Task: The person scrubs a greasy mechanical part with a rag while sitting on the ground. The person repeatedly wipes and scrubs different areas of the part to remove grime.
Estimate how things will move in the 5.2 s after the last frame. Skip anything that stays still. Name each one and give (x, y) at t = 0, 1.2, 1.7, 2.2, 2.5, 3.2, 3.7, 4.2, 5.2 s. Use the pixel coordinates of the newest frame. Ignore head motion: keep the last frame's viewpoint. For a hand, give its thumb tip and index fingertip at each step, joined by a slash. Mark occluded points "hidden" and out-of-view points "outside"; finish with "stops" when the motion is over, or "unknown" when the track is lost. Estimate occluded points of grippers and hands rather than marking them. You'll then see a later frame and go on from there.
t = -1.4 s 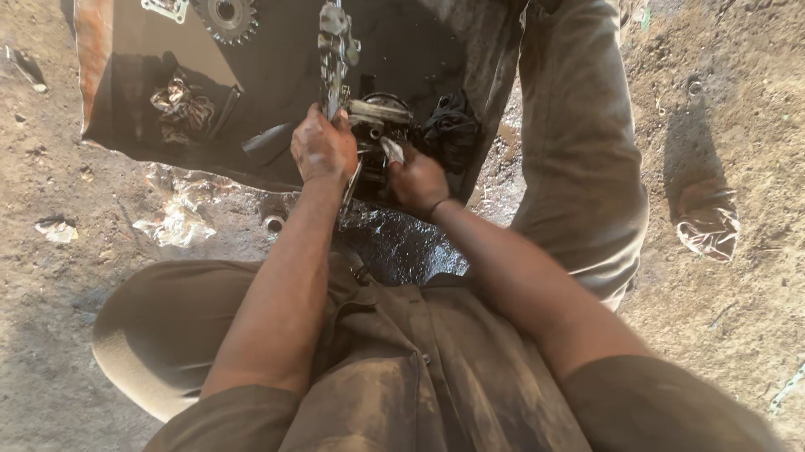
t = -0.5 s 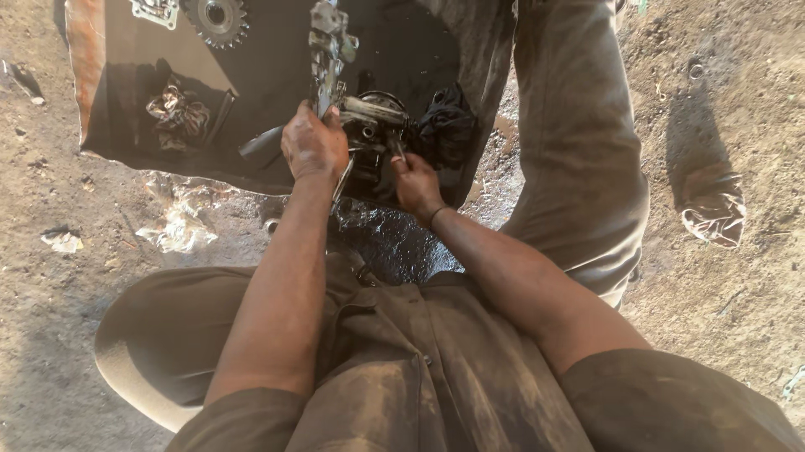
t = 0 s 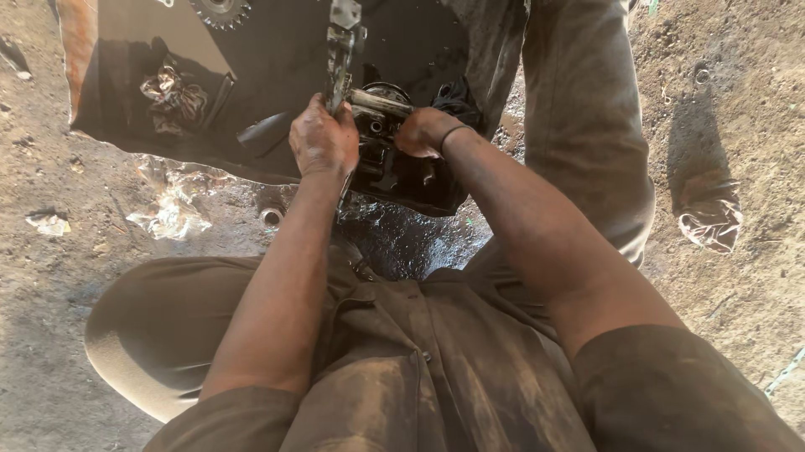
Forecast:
small metal scraper: hidden (400, 150) (401, 144) (405, 138) (401, 141) (439, 143) (378, 147) (372, 133) (402, 158)
black oily rag: (455, 104) (455, 104) (455, 104) (455, 104) (455, 104) (415, 164) (402, 113) (400, 104) (403, 121)
left hand: (345, 106)/(334, 110) (348, 109)/(331, 103) (347, 106)/(328, 106) (347, 108)/(332, 110) (346, 108)/(320, 99) (331, 97)/(311, 92) (326, 97)/(311, 93) (334, 97)/(315, 91) (338, 99)/(318, 94)
right hand: (414, 145)/(424, 150) (401, 156)/(410, 157) (402, 156)/(413, 158) (404, 153)/(414, 159) (400, 152)/(411, 151) (440, 162)/(452, 143) (392, 173)/(384, 136) (393, 158)/(393, 139) (422, 177)/(423, 159)

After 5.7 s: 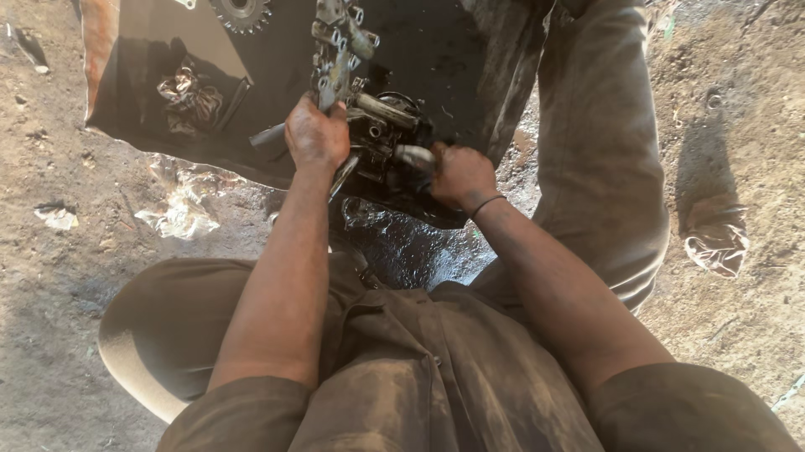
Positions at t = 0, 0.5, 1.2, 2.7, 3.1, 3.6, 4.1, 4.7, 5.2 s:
greasy metal mechanical assembly: (358, 102) (358, 104) (359, 105) (360, 101) (372, 102) (369, 102) (371, 100) stops
small metal scraper: (416, 157) (452, 145) (418, 158) hidden hidden (406, 158) (393, 149) (410, 160) (419, 151)
left hand: (341, 106)/(329, 104) (341, 106)/(329, 103) (341, 105)/(327, 104) (344, 107)/(325, 100) (356, 108)/(340, 98) (352, 104)/(339, 100) (355, 106)/(343, 102) (367, 110)/(355, 107) (362, 113)/(348, 105)
right hand: (436, 180)/(438, 165) (451, 161)/(465, 159) (417, 171)/(429, 164) (396, 155)/(394, 171) (403, 157)/(412, 159) (427, 168)/(426, 169) (402, 154)/(407, 155) (418, 168)/(418, 174) (435, 154)/(433, 158)

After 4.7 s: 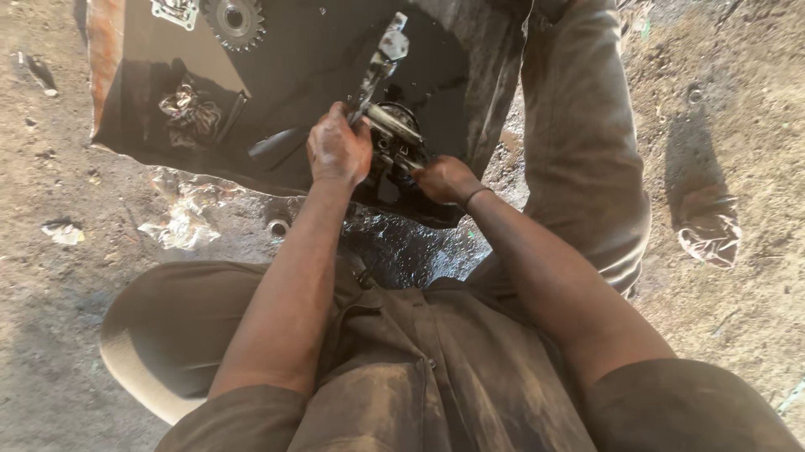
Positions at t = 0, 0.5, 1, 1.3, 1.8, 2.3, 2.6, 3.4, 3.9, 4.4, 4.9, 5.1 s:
small metal scraper: (410, 164) (418, 155) (402, 164) (402, 159) (395, 157) hidden hidden hidden (395, 161) (405, 152) stops
right hand: (418, 172)/(419, 178) (434, 158)/(432, 161) (408, 170)/(411, 175) (404, 159)/(415, 171) (398, 159)/(415, 174) (399, 161)/(410, 175) (396, 160)/(405, 170) (397, 159)/(407, 174) (388, 165)/(394, 187) (405, 164)/(412, 169) (407, 172)/(407, 162) (405, 180)/(402, 167)

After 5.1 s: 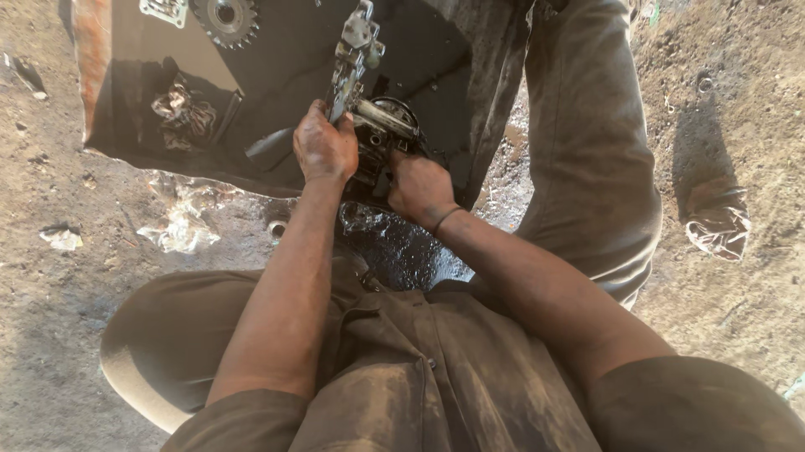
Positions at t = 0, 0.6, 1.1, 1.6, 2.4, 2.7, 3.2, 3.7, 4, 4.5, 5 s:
small metal scraper: (397, 148) (405, 146) (401, 133) (395, 132) (386, 131) (384, 129) hidden hidden hidden hidden hidden
right hand: (400, 178)/(398, 164) (401, 164)/(399, 148) (401, 156)/(416, 136) (398, 154)/(397, 140) (396, 153)/(401, 144) (395, 148)/(400, 139) stops

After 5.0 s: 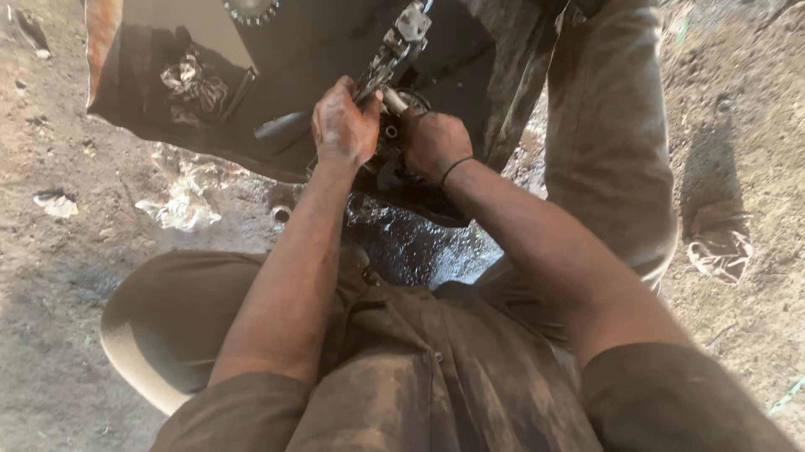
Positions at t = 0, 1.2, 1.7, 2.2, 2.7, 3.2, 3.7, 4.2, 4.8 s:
right hand: (412, 138)/(414, 129) (411, 131)/(415, 137) (415, 138)/(418, 143) (413, 136)/(415, 139) (402, 114)/(416, 141) (412, 128)/(421, 135) (413, 154)/(416, 144) (413, 161)/(415, 147) (404, 154)/(410, 141)

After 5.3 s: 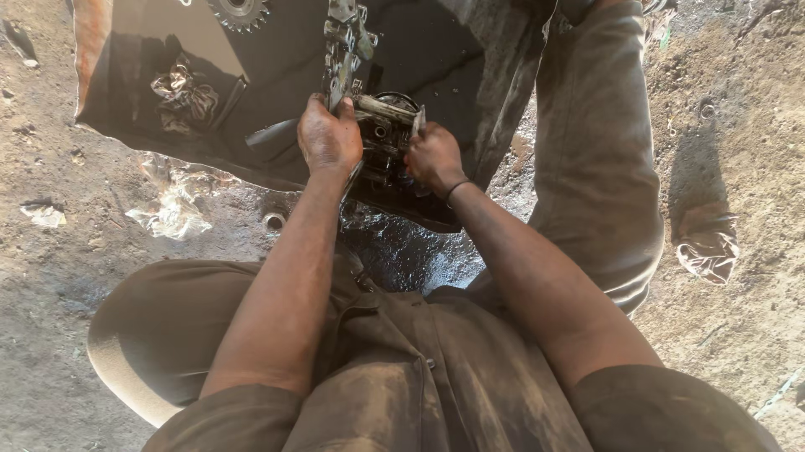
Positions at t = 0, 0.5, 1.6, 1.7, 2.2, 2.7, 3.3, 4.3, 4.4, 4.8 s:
greasy metal mechanical assembly: (362, 103) (359, 105) (373, 101) (378, 98) (390, 86) (393, 87) (392, 89) (388, 85) (387, 87) (382, 90)
small metal scraper: (419, 124) (420, 123) (418, 123) (424, 132) (452, 179) (449, 175) (451, 175) (448, 173) (446, 173) hidden
left hand: (348, 99)/(335, 104) (347, 99)/(334, 102) (363, 93)/(338, 92) (370, 88)/(342, 90) (409, 66)/(375, 41) (405, 73)/(375, 52) (398, 80)/(368, 55) (387, 77)/(367, 50) stops
right hand: (412, 137)/(410, 137) (414, 147)/(423, 146) (419, 140)/(426, 141) (428, 142)/(435, 142) (424, 125)/(429, 118) (423, 135)/(425, 128) (428, 139)/(418, 131) (417, 124)/(410, 115) (420, 129)/(409, 122) (421, 135)/(411, 128)

